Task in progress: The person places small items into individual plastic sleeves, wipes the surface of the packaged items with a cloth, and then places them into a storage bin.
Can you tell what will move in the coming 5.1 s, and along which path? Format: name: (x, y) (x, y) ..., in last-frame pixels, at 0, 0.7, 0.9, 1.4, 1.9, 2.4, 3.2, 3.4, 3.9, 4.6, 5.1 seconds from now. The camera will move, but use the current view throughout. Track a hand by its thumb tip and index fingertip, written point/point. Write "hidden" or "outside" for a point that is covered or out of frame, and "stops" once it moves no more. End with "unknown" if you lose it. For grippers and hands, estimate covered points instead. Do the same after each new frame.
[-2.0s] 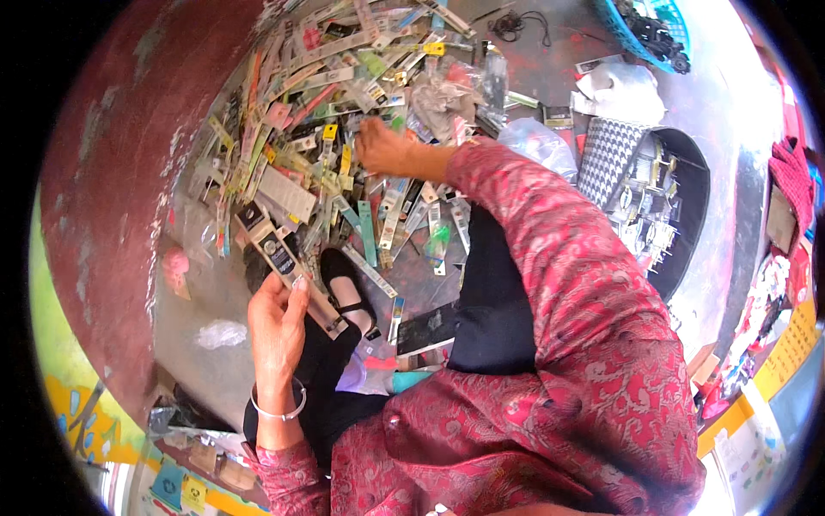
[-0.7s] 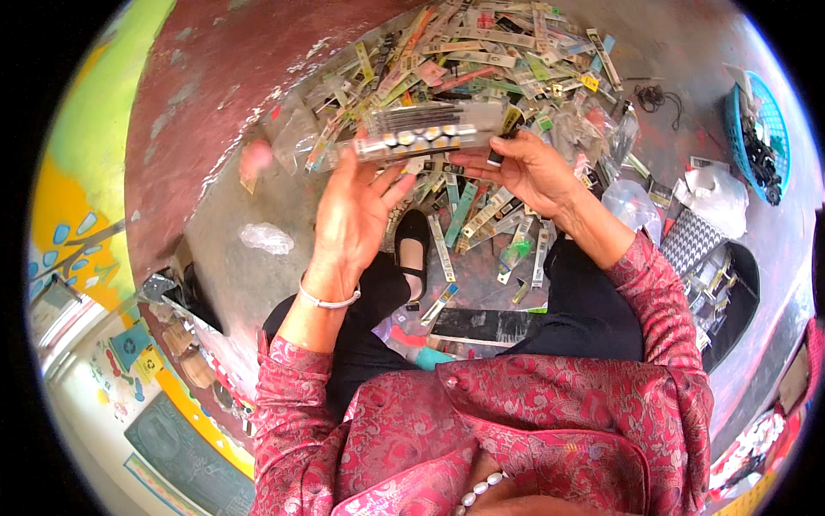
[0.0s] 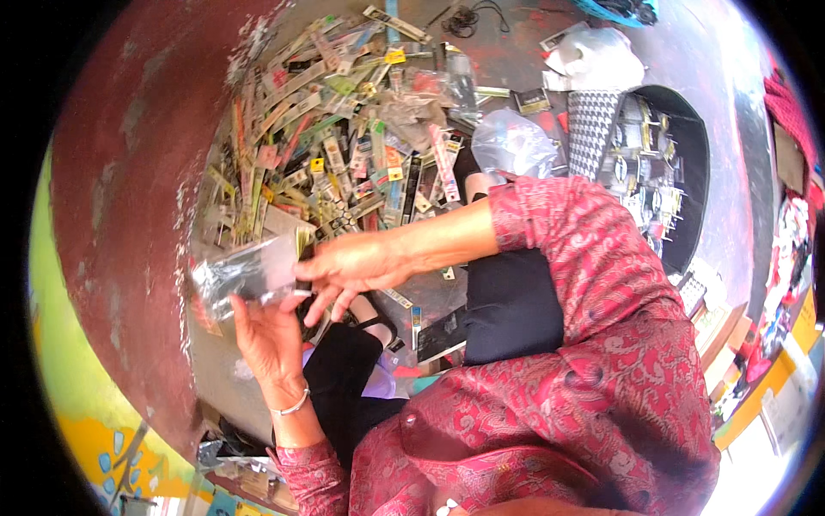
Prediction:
wide clear pack of black pen refills: (251, 272) (271, 305) (283, 309) (294, 316) (291, 314) (289, 310) (280, 318) (279, 315) (279, 357) (310, 431) (342, 417)
white wiping cloth: (412, 119) (412, 119) (412, 119) (412, 119) (412, 119) (409, 116) (403, 111) (340, 140) (254, 428) (261, 375) (256, 455)
clear plastic pack of dark refills: (460, 80) (460, 77) (463, 75) (456, 70) (412, 39) (371, 125) (376, 149) hidden hidden hidden hidden
left hand: (231, 296)/(245, 261) (252, 291)/(253, 271) (267, 294)/(260, 273) (281, 298)/(270, 276) (282, 303)/(270, 274) (276, 304)/(268, 274) (257, 305)/(267, 286) (257, 303)/(265, 269) (185, 347)/(208, 301) (327, 471)/(299, 372) (350, 432)/(330, 365)
right hand: (292, 269)/(284, 293) (457, 80)/(477, 76) (454, 91)/(478, 88) (461, 80)/(471, 77) (420, 53)/(411, 45) (390, 125)/(381, 110) (412, 91)/(408, 80) (353, 100)/(348, 90) (224, 382)/(209, 346) (188, 307)/(202, 234) (214, 397)/(204, 372)

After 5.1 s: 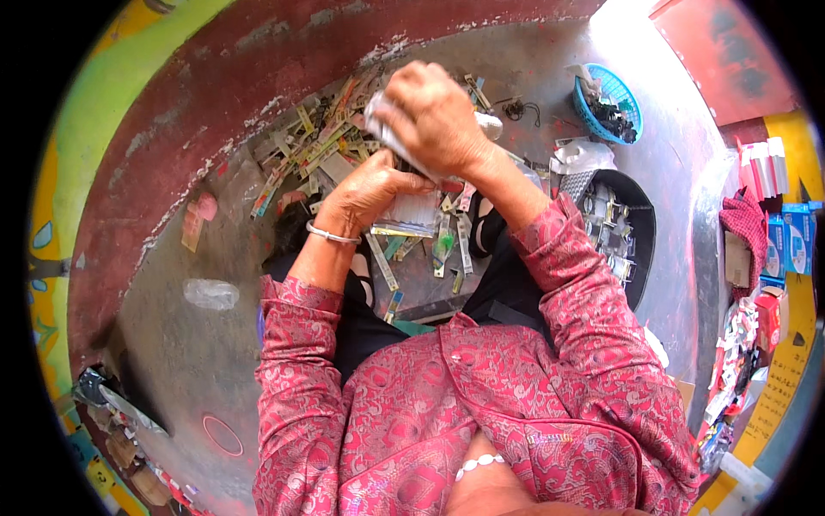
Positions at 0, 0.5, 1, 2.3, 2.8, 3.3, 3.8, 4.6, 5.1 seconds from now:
wide clear pack of black pen refills: (412, 200) (386, 142) (329, 119) (405, 151) (412, 177) (376, 133) (353, 131) (371, 120) (338, 111)
white wiping cloth: (393, 129) (389, 140) (454, 149) (455, 103) (432, 105) (437, 138) (432, 190) (460, 170) (401, 136)
left hand: (435, 187)/(445, 148) (360, 105)/(396, 102) (282, 103)/(320, 70) (378, 109)/(422, 114) (424, 186)/(438, 138) (339, 98)/(381, 79) (316, 99)/(344, 74) (366, 112)/(400, 97) (351, 109)/(370, 90)
right hand: (384, 102)/(396, 90) (381, 91)/(393, 83) (443, 114)/(453, 108) (449, 61)/(462, 57) (422, 71)/(431, 63) (417, 81)/(413, 105) (383, 160)/(382, 157) (405, 140)/(399, 135) (396, 98)/(409, 90)

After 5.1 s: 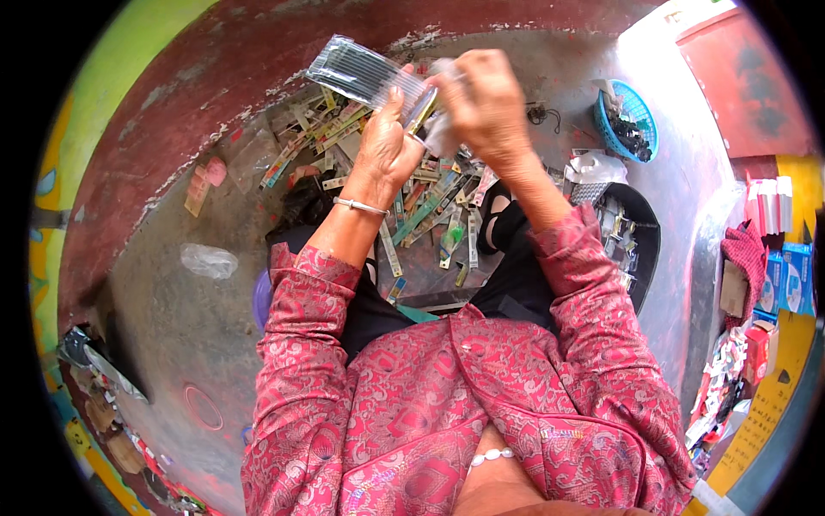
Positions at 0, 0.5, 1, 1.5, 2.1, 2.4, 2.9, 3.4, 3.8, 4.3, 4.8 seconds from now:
wide clear pack of black pen refills: (376, 85) (391, 91) (367, 90) (362, 80) (423, 81) (455, 98) (455, 112) (462, 141) (465, 116) (462, 121) (475, 133)
white wiping cloth: (442, 116) (468, 97) (457, 126) (496, 95) (496, 103) (496, 122) (507, 108) (494, 94) (511, 98) (513, 122) (525, 121)
left hand: (391, 85)/(410, 70) (383, 86)/(419, 69) (363, 82)/(394, 62) (385, 80)/(399, 63) (411, 88)/(446, 102) (430, 101)/(464, 144) (452, 119)/(474, 140) (460, 159)/(459, 149) (438, 125)/(483, 141) (410, 87)/(467, 112) (435, 182)/(474, 135)
right hand: (441, 80)/(454, 75) (473, 68)/(480, 64) (461, 98)/(463, 90) (493, 59)/(490, 66) (501, 58)/(491, 70) (505, 48)/(450, 55) (509, 59)/(491, 57) (503, 64)/(506, 57) (516, 73)/(505, 38) (489, 86)/(494, 87) (503, 79)/(509, 84)

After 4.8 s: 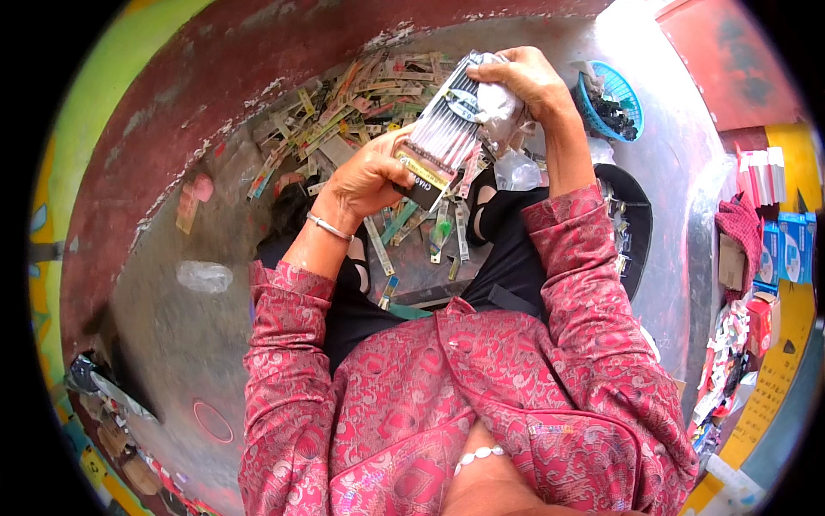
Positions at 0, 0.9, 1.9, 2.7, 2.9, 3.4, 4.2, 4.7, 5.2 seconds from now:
wide clear pack of black pen refills: (449, 126) (419, 135) (415, 111) (415, 115) (416, 112) (373, 90) (351, 72) (357, 78) (328, 67)
white wiping cloth: (500, 110) (406, 71) (461, 50) (437, 63) (438, 68) (381, 127) (382, 98) (373, 116) (443, 165)
left hand: (410, 181)/(448, 129) (358, 91)/(421, 88) (426, 155)/(424, 93) (423, 158)/(425, 98) (410, 123)/(421, 96) (354, 88)/(387, 79) (336, 75)/(356, 56) (340, 82)/(359, 68) (295, 72)/(335, 47)
right hand: (475, 69)/(482, 74) (394, 112)/(389, 93) (467, 39)/(466, 36) (431, 65)/(439, 55) (433, 65)/(438, 53) (383, 172)/(376, 154) (377, 126)/(378, 109) (362, 153)/(366, 137) (411, 126)/(416, 134)

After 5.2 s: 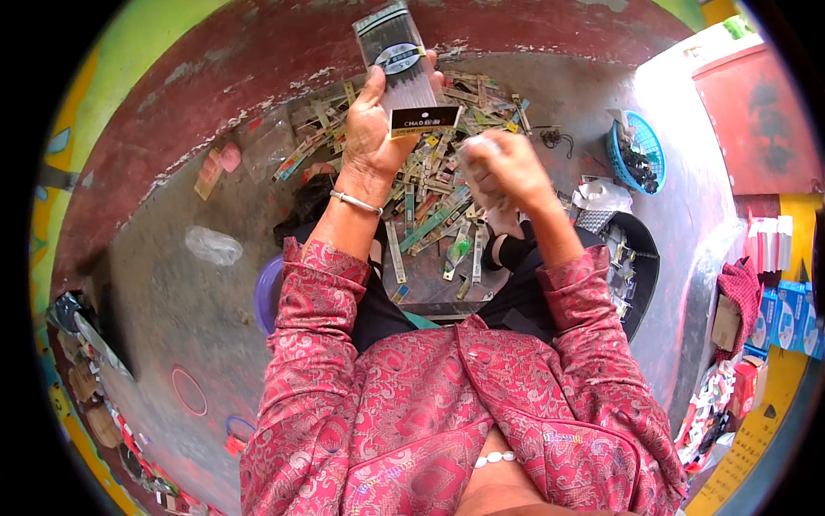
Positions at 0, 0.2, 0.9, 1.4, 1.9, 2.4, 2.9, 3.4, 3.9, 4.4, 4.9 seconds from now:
wide clear pack of black pen refills: (402, 70) (428, 74) (446, 104) (427, 98) (446, 100) (472, 146) (485, 152) (487, 145) (455, 80) (398, 103) (425, 111)
white wiping cloth: (487, 187) (482, 164) (476, 195) (483, 196) (471, 104) (475, 79) (539, 114) (538, 152) (499, 138) (522, 122) (540, 106)
left hand: (370, 65)/(413, 52) (396, 64)/(434, 47) (417, 89)/(458, 90) (444, 107)/(450, 83) (466, 136)/(467, 108) (481, 163)/(484, 125) (483, 193)/(494, 137) (463, 175)/(480, 155) (430, 103)/(453, 97) (398, 85)/(418, 69) (438, 102)/(455, 87)
right hand: (466, 144)/(467, 153) (497, 98)/(474, 120) (459, 144)/(445, 132) (458, 148)/(448, 155) (478, 107)/(476, 94) (475, 85)/(478, 75) (547, 68)/(543, 63) (518, 96)/(512, 101) (525, 81)/(519, 85) (541, 82)/(533, 85) (551, 73)/(545, 74)

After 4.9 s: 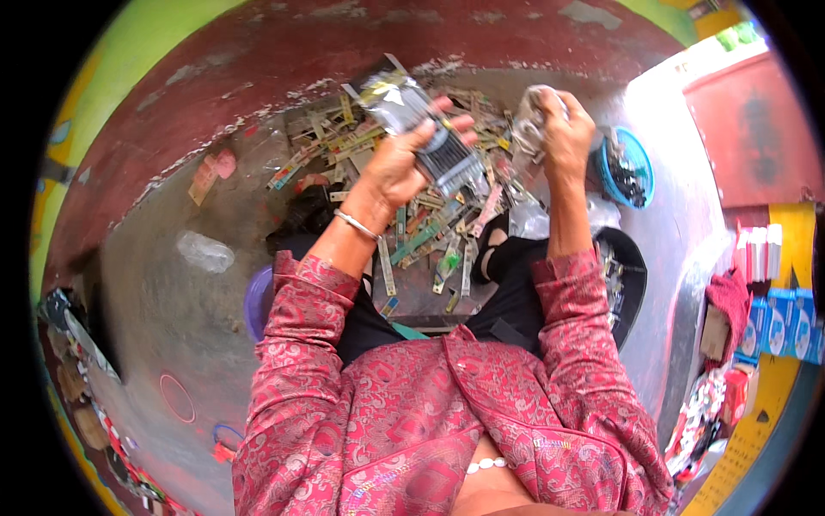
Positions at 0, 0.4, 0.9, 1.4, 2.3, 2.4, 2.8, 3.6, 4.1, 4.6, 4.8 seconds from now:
wide clear pack of black pen refills: (418, 126) (454, 183) (462, 171) (417, 136) (601, 125) (619, 187) (611, 340) (587, 299) (577, 281) hidden hidden
white wiping cloth: (528, 123) (451, 114) (519, 129) (467, 188) (581, 180) (607, 233) (594, 360) (587, 331) (588, 305) (611, 212) (564, 153)
left hand: (430, 118)/(447, 103) (472, 181)/(478, 136) (472, 190)/(486, 141) (427, 155)/(427, 125) (442, 130)/(454, 129) (429, 140)/(437, 137) (437, 164)/(437, 161) (426, 180)/(421, 179) (421, 170)/(419, 171) (424, 137)/(433, 139) (409, 138)/(419, 138)
right hand: (540, 90)/(534, 91) (458, 128)/(451, 114) (535, 102)/(528, 102) (450, 140)/(447, 152) (625, 143)/(608, 148) (646, 205)/(633, 207) (624, 345)/(621, 341) (593, 298)/(600, 307) (593, 278)/(599, 289) (620, 185)/(612, 187) (558, 132)/(556, 133)

